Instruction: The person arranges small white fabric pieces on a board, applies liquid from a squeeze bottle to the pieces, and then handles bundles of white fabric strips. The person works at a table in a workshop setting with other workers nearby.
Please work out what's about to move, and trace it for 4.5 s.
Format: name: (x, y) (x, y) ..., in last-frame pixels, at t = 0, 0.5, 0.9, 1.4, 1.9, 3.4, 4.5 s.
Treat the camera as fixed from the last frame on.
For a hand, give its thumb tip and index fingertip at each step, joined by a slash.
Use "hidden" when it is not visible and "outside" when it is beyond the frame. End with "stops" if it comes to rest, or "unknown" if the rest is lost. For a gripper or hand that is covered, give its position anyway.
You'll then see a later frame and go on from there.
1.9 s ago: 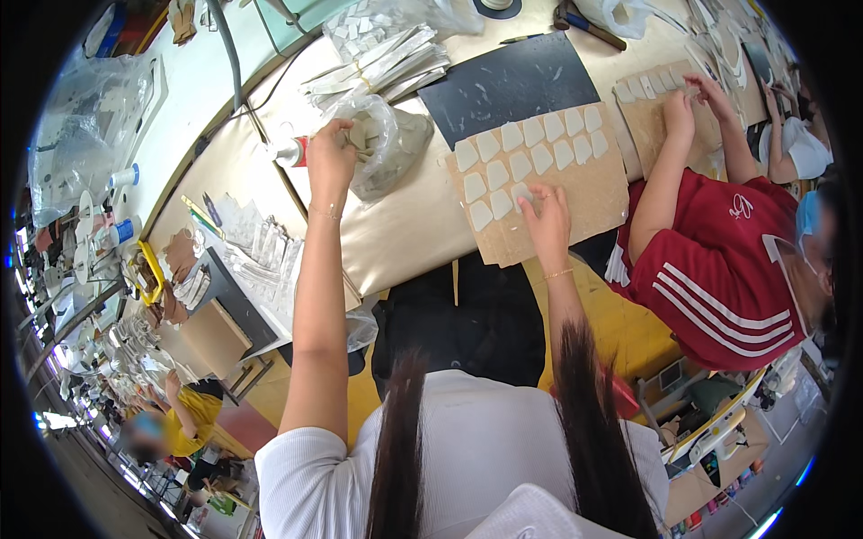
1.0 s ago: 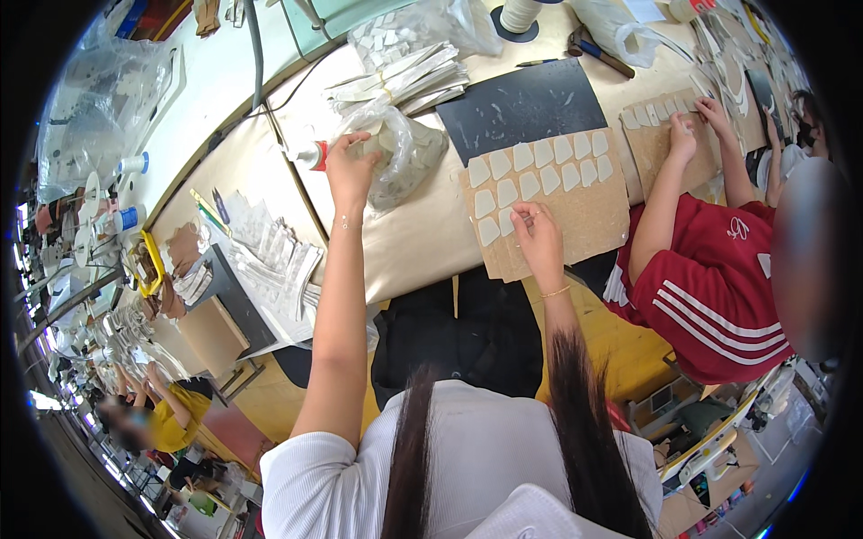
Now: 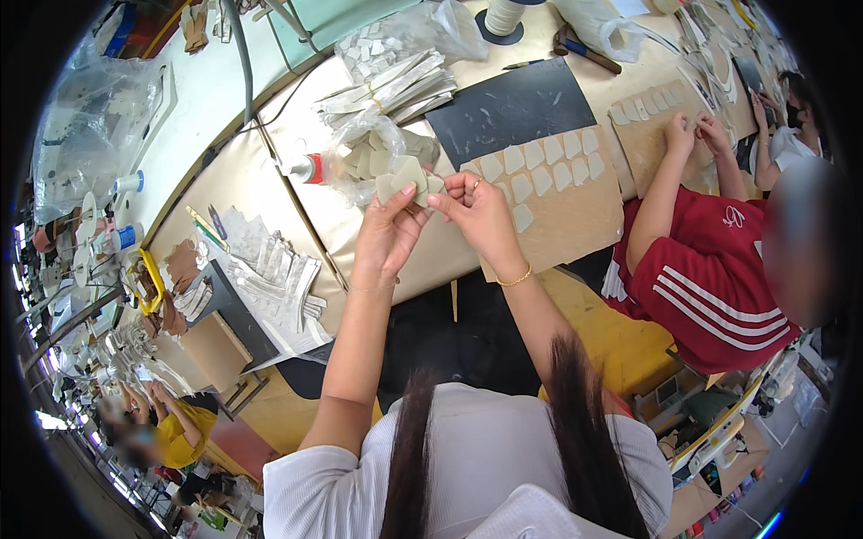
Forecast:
handful of white fabric pieces: (405, 182) (432, 193) (456, 227) (463, 244) (469, 243) (476, 254) (482, 257)
small white fabric piece: hidden (526, 194) (568, 211) (546, 209) stops
small white fabric piece: hidden hidden hidden hidden (512, 225) (562, 201) (562, 201)
small white fabric piece: hidden hidden hidden hidden hidden (521, 233) (576, 196)
left hand: (409, 187)/(407, 164) (429, 197)/(427, 181) (464, 228)/(462, 211) (469, 246)/(470, 225) (479, 244)/(476, 225) (489, 258)/(489, 237) (493, 269)/(484, 220)
right hand: (429, 195)/(436, 189) (520, 199)/(524, 206) (567, 220)/(561, 210) (544, 208)/(548, 206) (502, 240)/(501, 226) (520, 236)/(515, 219) (489, 235)/(496, 230)

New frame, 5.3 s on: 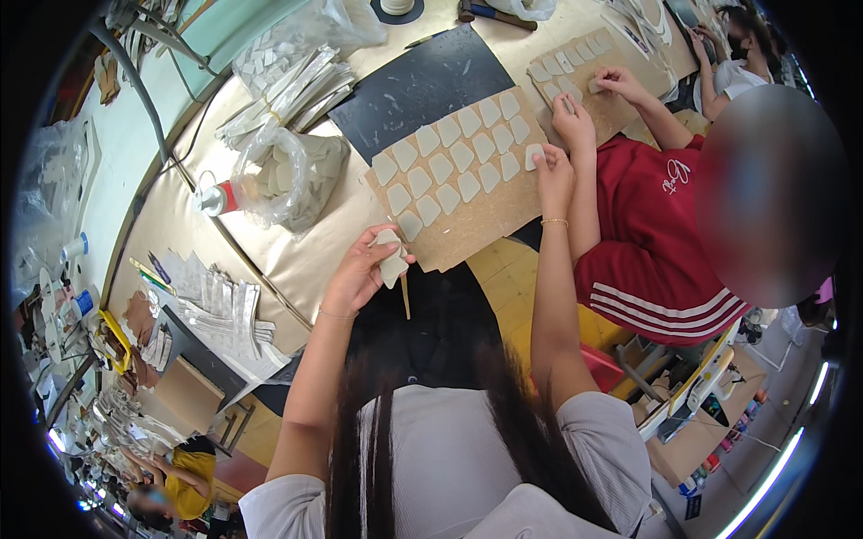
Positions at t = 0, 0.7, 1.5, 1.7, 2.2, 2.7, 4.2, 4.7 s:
handful of white fabric pieces: (391, 256) (396, 261) (398, 257) (398, 259) (401, 249) (391, 273) (387, 278) (385, 281)
small white fabric piece: (534, 156) (520, 163) (513, 160) stops
small white fabric piece: hidden hidden (503, 160) (530, 146) stops
small white fabric piece: hidden hidden hidden hidden hidden (420, 232) (407, 252) (407, 252)
left hand: (393, 243)/(396, 229) (399, 252)/(393, 231) (408, 245)/(407, 230) (406, 248)/(404, 231) (407, 245)/(400, 231) (398, 250)/(388, 235) (394, 269)/(382, 249) (388, 274)/(380, 249)
right hand: (536, 156)/(542, 147) (524, 162)/(536, 144) (507, 155)/(506, 154) (537, 144)/(539, 146) (532, 153)/(538, 145) (415, 223)/(424, 227) (394, 277)/(403, 280) (432, 247)/(436, 244)

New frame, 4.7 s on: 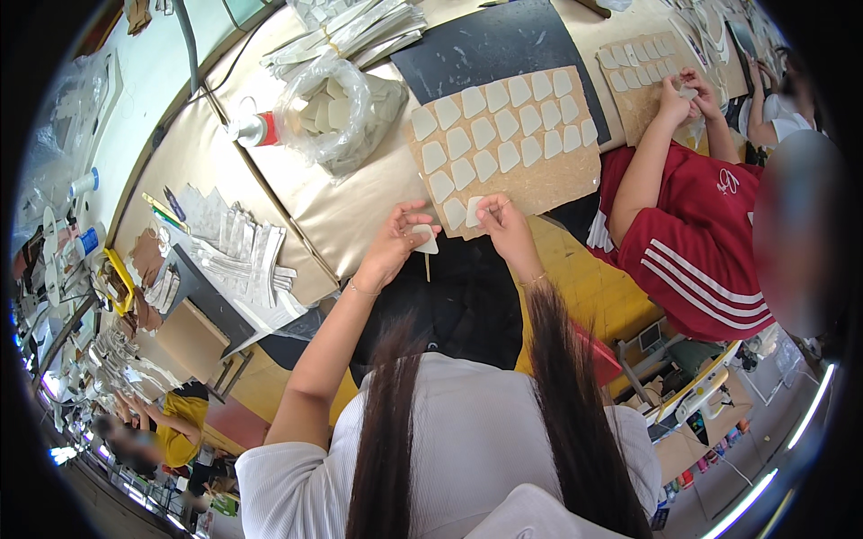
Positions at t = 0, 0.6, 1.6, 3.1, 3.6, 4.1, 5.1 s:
left hand: (429, 231)/(423, 204) (425, 215)/(411, 198) (335, 115)/(318, 111) (323, 107)/(310, 90) (317, 106)/(311, 100) (333, 113)/(326, 101) (385, 145)/(383, 125)
right hand: (476, 210)/(481, 208) (480, 198)/(489, 189) (512, 187)/(514, 191) (513, 177)/(518, 177) (521, 179)/(527, 178) (522, 179)/(529, 178) (440, 149)/(441, 148)

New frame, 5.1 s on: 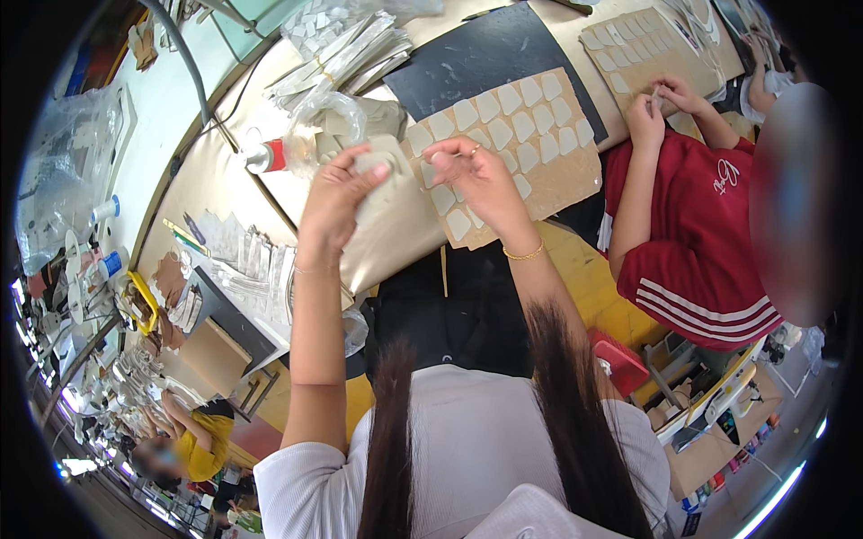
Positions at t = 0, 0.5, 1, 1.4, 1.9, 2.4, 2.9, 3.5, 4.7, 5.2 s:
brown cardboard board: (502, 155) (502, 155) (502, 155) (502, 155) (502, 155) (502, 155) (502, 155) (502, 155) (511, 184) (496, 167)
handful of white fabric pieces: (380, 172) (427, 218) (448, 226) (453, 230) (463, 228) (473, 227) (472, 231) (474, 221) (448, 186) (415, 178)
small white fabric piece: hidden hidden hidden hidden hidden (564, 178) (557, 173) (520, 188) stops
left hand: (381, 165)/(378, 147) (438, 202)/(439, 187) (446, 208)/(456, 195) (461, 213)/(465, 200) (477, 214)/(472, 220) (481, 223)/(483, 216) (479, 219)/(480, 209) (478, 203)/(477, 200) (454, 183)/(448, 157) (421, 175)/(408, 151)
right hand: (432, 164)/(434, 163) (531, 184)/(535, 189) (543, 179)/(546, 170) (543, 176)/(552, 165) (487, 224)/(480, 217) (565, 177)/(565, 177) (560, 174)/(569, 170) (504, 206)/(503, 207) (581, 162)/(604, 156) (576, 124)/(584, 121)

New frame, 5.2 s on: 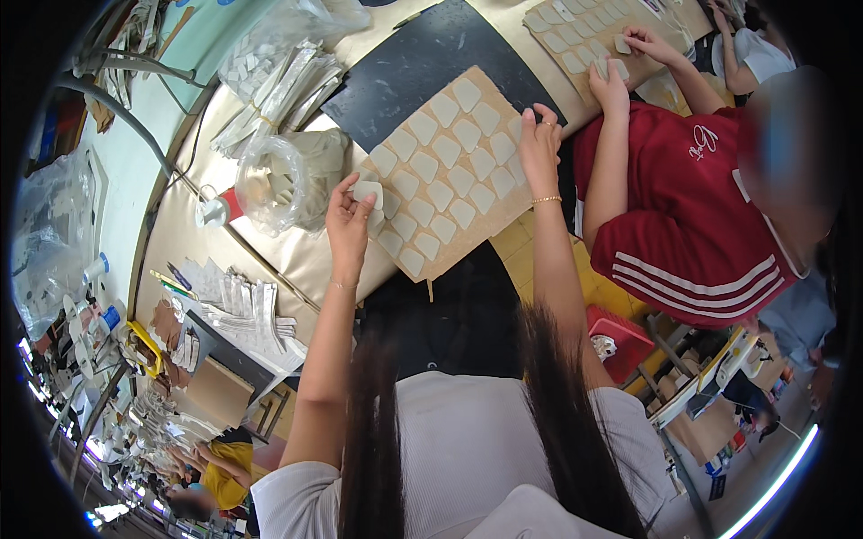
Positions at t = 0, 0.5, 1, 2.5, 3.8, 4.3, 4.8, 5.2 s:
brown cardboard board: (452, 172) (436, 175) (436, 175) (436, 175) (436, 175) (435, 164) (440, 140) (440, 140)
handful of white fabric pieces: (368, 201) (417, 213) (416, 223) hidden hidden hidden hidden hidden
handful of white fabric pieces: hidden hidden hidden hidden (272, 164) (269, 166) (259, 170) (275, 201)
small white fabric piece: hidden (415, 192) (476, 92) (457, 87) stops
small white fabric piece: hidden hidden hidden (522, 142) (532, 106) stops
left hand: (374, 197)/(358, 175) (421, 205)/(393, 166) (418, 208)/(408, 185) (267, 186)/(260, 171) (276, 163)/(265, 168) (262, 165)/(252, 157) (250, 167)/(245, 162) (268, 198)/(259, 181)
right hand: (527, 114)/(537, 108) (433, 182)/(433, 184) (483, 86)/(491, 89) (527, 142)/(532, 139) (529, 177)/(542, 162) (469, 221)/(469, 229) (472, 196)/(483, 198) (415, 207)/(418, 192)

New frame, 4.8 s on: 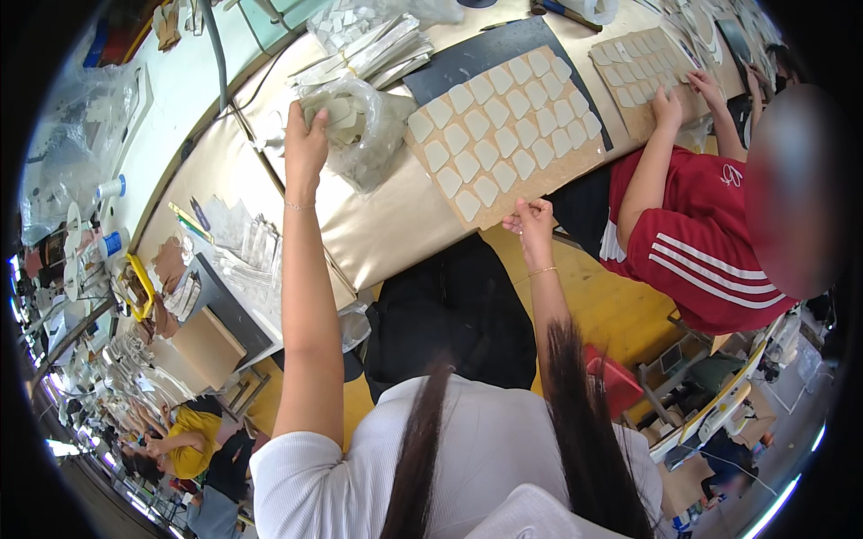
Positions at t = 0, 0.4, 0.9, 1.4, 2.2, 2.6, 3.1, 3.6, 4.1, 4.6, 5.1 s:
handful of white fabric pieces: (332, 113) (351, 137) (428, 224) (433, 230) (471, 233) (460, 218) (460, 222) (466, 213) (463, 208) (469, 208) (459, 210)
small white fabric piece: hidden hidden (451, 208) (512, 209) (501, 212) stops
small white fabric piece: hidden hidden hidden hidden hidden (521, 208) (519, 193) stops
left hand: (324, 107)/(319, 102) (349, 130)/(339, 116) (442, 228)/(428, 205) (442, 234)/(431, 212) (479, 232)/(473, 216) (472, 222)/(465, 211) (461, 217)/(467, 212) (464, 208)/(462, 203) (467, 208)/(466, 201) (478, 215)/(468, 201) (472, 214)/(464, 202)
right hand: (519, 197)/(527, 203) (479, 184)/(483, 172) (466, 205)/(470, 204) (516, 203)/(515, 198) (507, 198)/(517, 198) (519, 209)/(526, 209) (523, 186)/(527, 188) (497, 205)/(507, 205) (543, 187)/(548, 188) (539, 176)/(550, 176) (553, 181)/(560, 175)

